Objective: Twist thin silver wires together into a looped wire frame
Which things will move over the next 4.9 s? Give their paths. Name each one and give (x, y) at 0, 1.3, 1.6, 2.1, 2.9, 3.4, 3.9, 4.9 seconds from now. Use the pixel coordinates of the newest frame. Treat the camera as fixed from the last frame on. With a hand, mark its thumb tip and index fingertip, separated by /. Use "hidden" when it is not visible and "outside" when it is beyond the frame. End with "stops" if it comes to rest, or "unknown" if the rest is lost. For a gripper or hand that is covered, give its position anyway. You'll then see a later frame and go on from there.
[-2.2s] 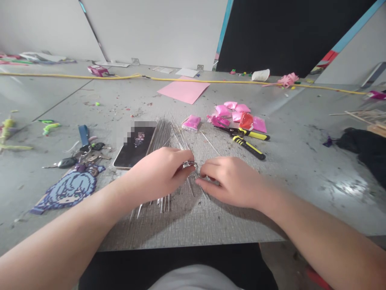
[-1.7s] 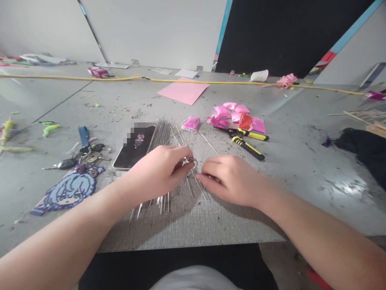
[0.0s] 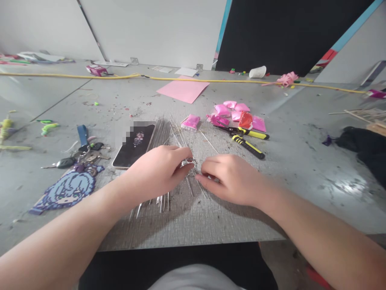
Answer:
looped silver wire frame: (189, 165) (191, 170) stops
left hand: (190, 166)/(186, 168) (189, 171)/(182, 174) (190, 171)/(182, 174) (190, 171)/(183, 174) (190, 172)/(182, 175) (189, 175)/(181, 177) (189, 172)/(182, 175) (189, 172)/(182, 175)
right hand: (199, 178)/(211, 182) (198, 179)/(211, 182) (198, 179)/(211, 182) (198, 179)/(212, 182) (198, 183)/(209, 184) (198, 186)/(208, 186) (198, 183)/(207, 184) (199, 182)/(209, 184)

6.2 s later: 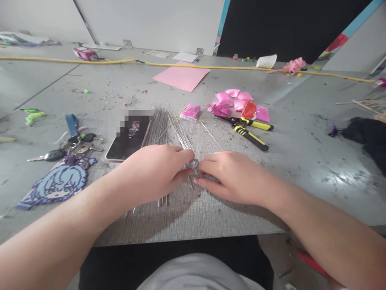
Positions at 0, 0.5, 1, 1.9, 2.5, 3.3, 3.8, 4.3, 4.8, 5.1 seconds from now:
looped silver wire frame: (192, 167) (192, 165) (193, 163) (193, 155) (193, 156) (193, 158) (192, 158) (193, 162) (194, 165) (193, 157)
left hand: (188, 171)/(178, 172) (187, 166)/(180, 170) (189, 163)/(181, 168) (192, 152)/(192, 158) (193, 153)/(191, 159) (192, 156)/(182, 164) (192, 157)/(182, 164) (190, 163)/(181, 168) (190, 165)/(180, 170) (194, 155)/(188, 164)
right hand: (198, 180)/(208, 180) (199, 179)/(209, 178) (199, 174)/(212, 178) (199, 170)/(213, 177) (199, 171)/(212, 177) (198, 174)/(212, 178) (198, 177)/(211, 178) (198, 176)/(210, 178) (197, 176)/(208, 180) (200, 170)/(212, 176)

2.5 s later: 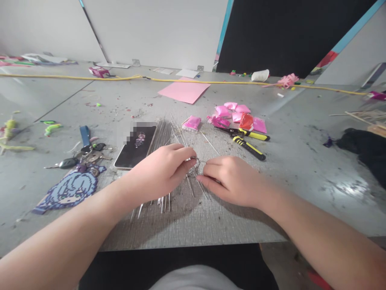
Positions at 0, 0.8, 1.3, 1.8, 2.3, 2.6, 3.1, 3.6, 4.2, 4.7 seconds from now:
looped silver wire frame: (194, 164) (194, 166) (194, 166) (194, 171) (195, 173) (194, 165) (190, 159) (192, 161) (188, 159) (191, 162)
left hand: (194, 162)/(192, 167) (193, 165)/(184, 172) (193, 166)/(184, 172) (192, 172)/(183, 176) (191, 173)/(183, 178) (195, 163)/(189, 173) (196, 153)/(196, 162) (199, 155)/(193, 167) (196, 150)/(195, 159) (203, 158)/(197, 165)
right hand: (200, 178)/(212, 185) (199, 182)/(212, 186) (199, 185)/(211, 186) (199, 184)/(210, 186) (198, 184)/(208, 187) (200, 178)/(212, 184) (202, 165)/(210, 167) (201, 170)/(200, 160) (206, 168)/(204, 154) (205, 175)/(203, 155)

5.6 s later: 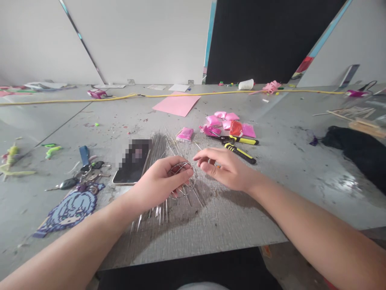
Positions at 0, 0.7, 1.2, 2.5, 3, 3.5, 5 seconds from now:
looped silver wire frame: (182, 176) (182, 180) (187, 184) (187, 186) (185, 186) (184, 188) (187, 187)
short bent silver wire: hidden hidden (200, 170) (201, 172) (197, 170) (197, 180) (201, 182)
left hand: (195, 171)/(192, 174) (196, 174)/(193, 179) (198, 173)/(197, 180) (201, 175)/(196, 171) (199, 173)/(195, 172) (196, 174)/(193, 179) (200, 184)/(193, 193)
right hand: (199, 168)/(194, 163) (201, 166)/(218, 174) (198, 166)/(202, 179) (198, 173)/(204, 180) (196, 169)/(200, 183) (194, 177)/(200, 181) (199, 180)/(216, 186)

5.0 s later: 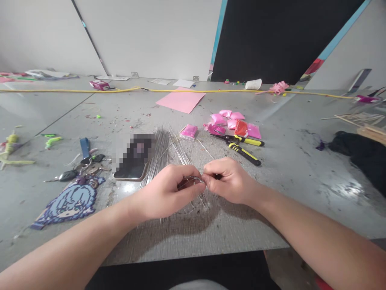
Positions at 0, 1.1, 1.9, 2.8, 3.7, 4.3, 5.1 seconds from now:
short bent silver wire: (206, 182) (207, 182) (211, 186) (211, 178) (211, 180) (211, 188) (213, 191)
left hand: (205, 184)/(197, 193) (204, 189)/(196, 193) (200, 194)/(197, 199) (201, 196)/(199, 196) (197, 187)/(193, 188) (195, 184)/(187, 193) (203, 200)/(193, 202)
right hand: (203, 179)/(221, 186) (207, 180)/(224, 188) (206, 185)/(223, 193) (202, 179)/(212, 193) (205, 180)/(203, 182) (202, 188)/(205, 186) (205, 193)/(210, 198)

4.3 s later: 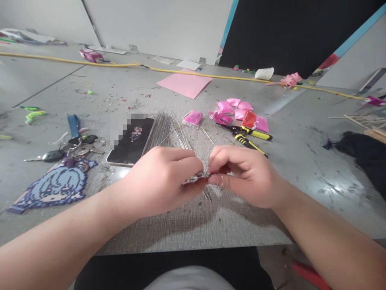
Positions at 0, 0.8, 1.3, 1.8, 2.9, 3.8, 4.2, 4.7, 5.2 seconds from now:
looped silver wire frame: (195, 178) (199, 183) (195, 177) (193, 174) (193, 176) (200, 185) (206, 196) (197, 183) (196, 194)
short bent silver wire: (221, 180) (223, 185) (217, 177) (217, 177) (217, 173) (223, 187) (224, 191) (226, 193) (230, 187)
left hand: (202, 176)/(192, 184) (209, 193)/(199, 195) (203, 183)/(185, 188) (206, 181)/(185, 186) (206, 181)/(190, 187) (206, 188)/(182, 193) (210, 200)/(198, 207) (215, 194)/(192, 194) (222, 190)/(215, 192)
right hand: (210, 180)/(214, 179) (214, 186)/(219, 191) (214, 179)/(225, 185) (212, 177)/(220, 188) (210, 170)/(217, 185) (220, 184)/(233, 195) (209, 187)/(216, 199) (228, 180)/(226, 177) (232, 170)/(230, 173)

